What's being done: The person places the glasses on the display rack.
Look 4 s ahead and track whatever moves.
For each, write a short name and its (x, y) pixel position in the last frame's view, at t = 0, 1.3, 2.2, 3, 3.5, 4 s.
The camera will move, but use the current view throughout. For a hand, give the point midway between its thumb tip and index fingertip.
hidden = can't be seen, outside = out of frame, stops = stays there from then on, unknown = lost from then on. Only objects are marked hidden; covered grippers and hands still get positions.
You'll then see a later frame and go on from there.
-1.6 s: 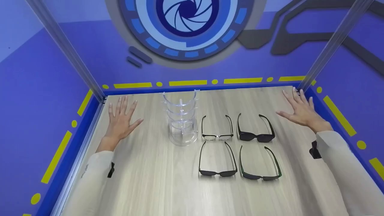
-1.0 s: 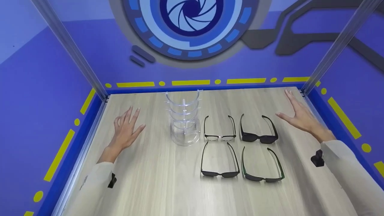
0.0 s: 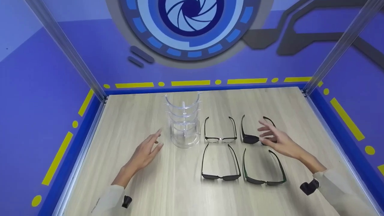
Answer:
left hand: (164, 139) (192, 152) (200, 160) (206, 165) stops
right hand: (261, 132) (246, 154) (246, 164) (242, 166) (241, 166) (239, 166)

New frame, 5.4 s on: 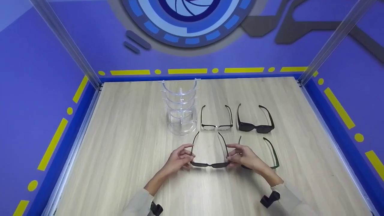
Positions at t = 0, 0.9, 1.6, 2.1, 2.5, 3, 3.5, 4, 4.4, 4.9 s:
thin black sunglasses: (209, 164) (205, 162) (202, 160) (199, 158) (198, 157) (197, 155) (194, 151) (193, 147) (191, 144) (188, 139)
left hand: (196, 154) (190, 151) (187, 150) (185, 148) (184, 147) (181, 145) (179, 142) (178, 139) (174, 136) (172, 132)
right hand: (230, 154) (226, 151) (222, 149) (220, 147) (220, 146) (217, 143) (216, 140) (214, 136) (210, 133) (207, 128)

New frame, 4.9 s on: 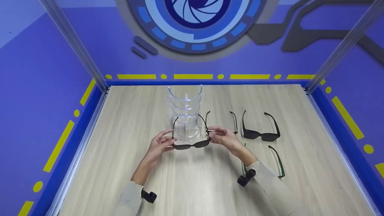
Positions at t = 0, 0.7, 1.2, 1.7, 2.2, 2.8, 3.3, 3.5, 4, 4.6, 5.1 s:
thin black sunglasses: (192, 145) (189, 135) (188, 128) (186, 126) stops
left hand: (176, 137) (175, 129) (174, 123) (173, 121) (173, 121) (168, 121) (165, 128) (165, 131) (175, 136) (194, 144) (212, 152)
right hand: (211, 135) (209, 127) (206, 121) (204, 120) (204, 119) (207, 120) (213, 125) (219, 128) (243, 129) (267, 134) (286, 143)

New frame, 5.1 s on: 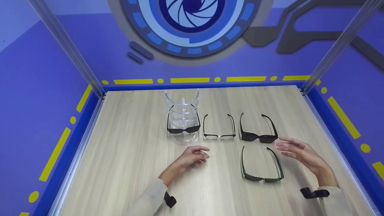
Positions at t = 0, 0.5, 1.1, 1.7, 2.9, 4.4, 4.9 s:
green-framed sunglasses: (263, 178) (263, 178) (263, 178) (262, 178) (253, 180) (227, 178) (219, 175)
left hand: (210, 156) (228, 165) (242, 166) (244, 166) (235, 167) (210, 165) (201, 163)
right hand: (284, 144) (287, 155) (285, 163) (283, 165) (272, 166) (246, 164) (239, 161)

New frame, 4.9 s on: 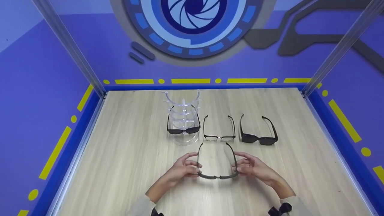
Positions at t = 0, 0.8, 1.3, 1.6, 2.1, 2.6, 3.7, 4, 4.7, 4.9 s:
green-framed sunglasses: (218, 176) (205, 167) (200, 163) (197, 160) (195, 155) (194, 152) (190, 143) (189, 139) (185, 131) (185, 130)
left hand: (201, 164) (187, 156) (182, 151) (179, 149) (177, 145) (175, 142) (173, 134) (171, 131) (169, 126) (169, 124)
right hand: (239, 162) (225, 152) (221, 147) (218, 145) (216, 140) (215, 137) (212, 131) (210, 128) (206, 122) (205, 121)

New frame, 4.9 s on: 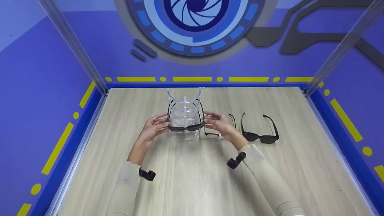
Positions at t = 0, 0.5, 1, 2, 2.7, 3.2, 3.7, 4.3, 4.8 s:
left hand: (170, 121) (169, 117) (169, 115) (166, 117) (167, 124) (169, 129) (172, 135) (181, 140) (188, 141)
right hand: (206, 119) (206, 116) (205, 115) (207, 116) (214, 119) (218, 123) (225, 132) (235, 137) (240, 139)

